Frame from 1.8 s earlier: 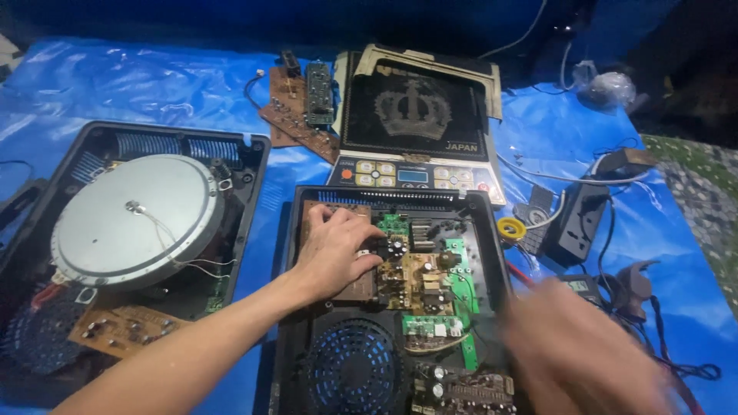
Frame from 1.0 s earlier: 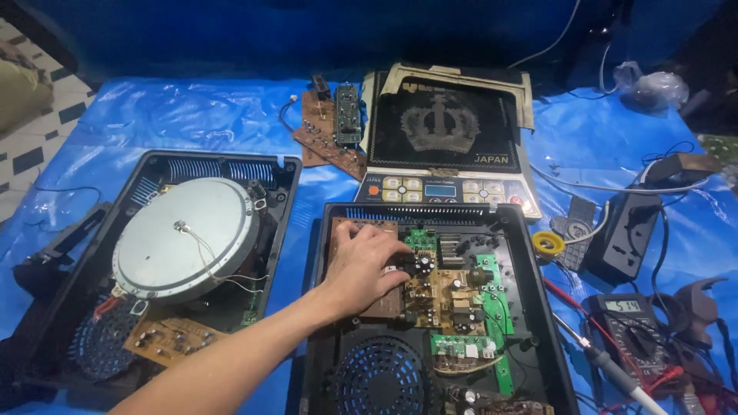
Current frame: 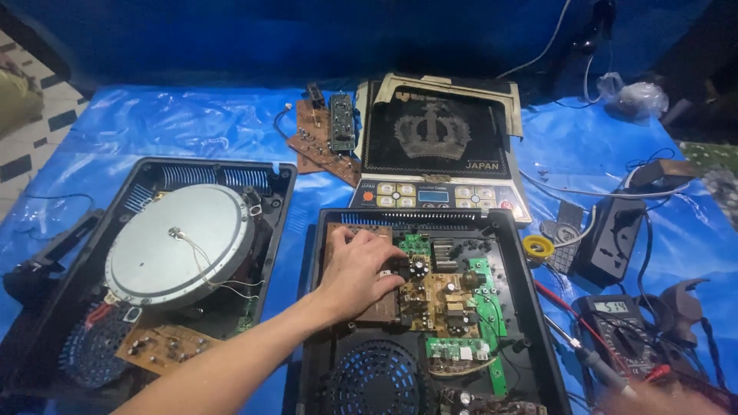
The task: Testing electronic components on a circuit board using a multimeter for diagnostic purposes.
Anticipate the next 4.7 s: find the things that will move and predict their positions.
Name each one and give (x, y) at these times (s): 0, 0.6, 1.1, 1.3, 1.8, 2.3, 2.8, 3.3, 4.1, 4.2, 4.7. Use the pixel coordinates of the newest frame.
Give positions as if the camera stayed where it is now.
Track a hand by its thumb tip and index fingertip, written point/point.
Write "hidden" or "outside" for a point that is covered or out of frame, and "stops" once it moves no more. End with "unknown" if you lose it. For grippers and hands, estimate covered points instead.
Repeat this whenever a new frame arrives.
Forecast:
small brass-colored screwdriver: hidden (477, 259) (461, 258) (450, 270) (455, 261) (465, 262) (457, 263) (457, 262) (466, 265) stops

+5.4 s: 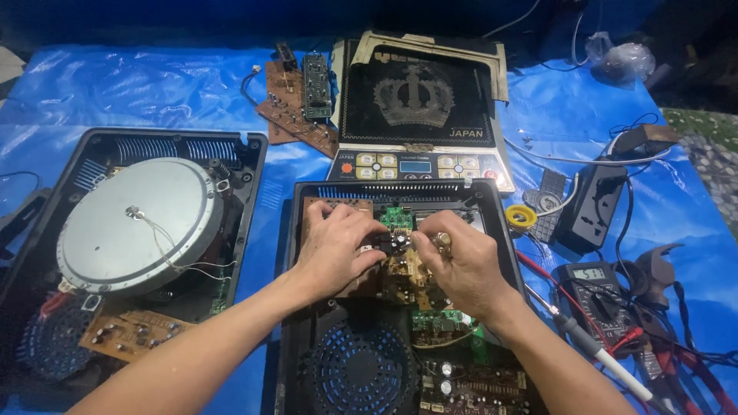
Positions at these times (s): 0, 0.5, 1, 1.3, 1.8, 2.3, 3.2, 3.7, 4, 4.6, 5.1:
small brass-colored screwdriver: (442, 239) (438, 238) (432, 246) (430, 248) (426, 252) (427, 254) (444, 253) (438, 243) stops
right hand: (411, 233)/(415, 239) (411, 234)/(415, 239) (405, 242)/(407, 247) (404, 244)/(406, 247) (401, 248)/(403, 252) (403, 249)/(404, 252) (415, 245)/(414, 252) (412, 238)/(416, 241) stops

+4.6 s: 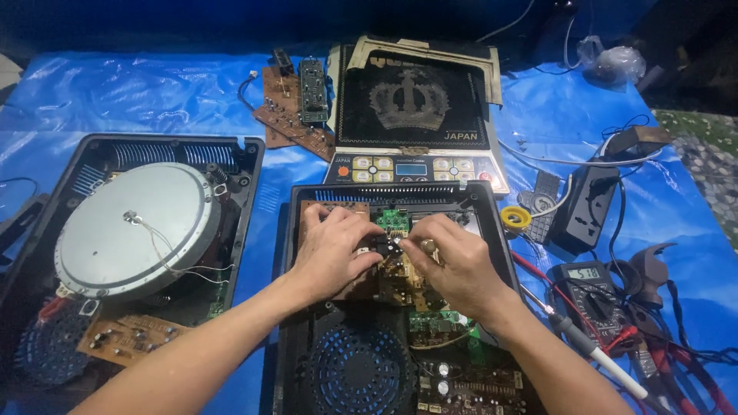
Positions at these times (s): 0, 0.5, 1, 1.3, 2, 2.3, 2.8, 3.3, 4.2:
small brass-colored screwdriver: (429, 247) (433, 245) (433, 242) (434, 243) (437, 245) (433, 246) (448, 240) (433, 242) (446, 237)

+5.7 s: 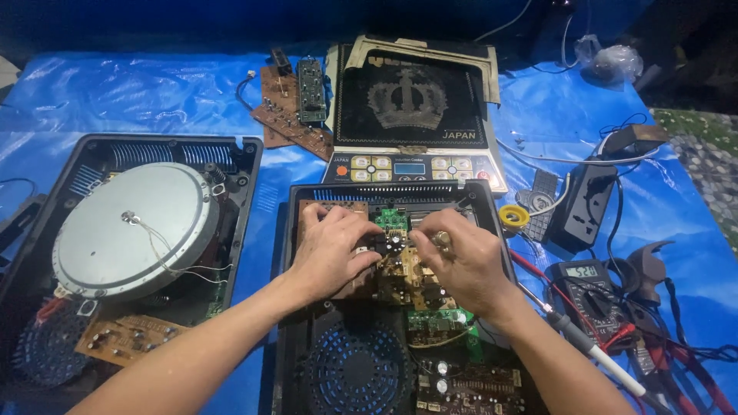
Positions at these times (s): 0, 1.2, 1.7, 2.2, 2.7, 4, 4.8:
small brass-colored screwdriver: (442, 239) (439, 237) (440, 233) (452, 232) (445, 232) (466, 259) (460, 268)
right hand: (412, 230)/(416, 236) (406, 231)/(415, 236) (409, 228)/(416, 234) (424, 226)/(425, 233) (415, 227)/(420, 233) (438, 252)/(428, 249) (429, 262)/(428, 255)

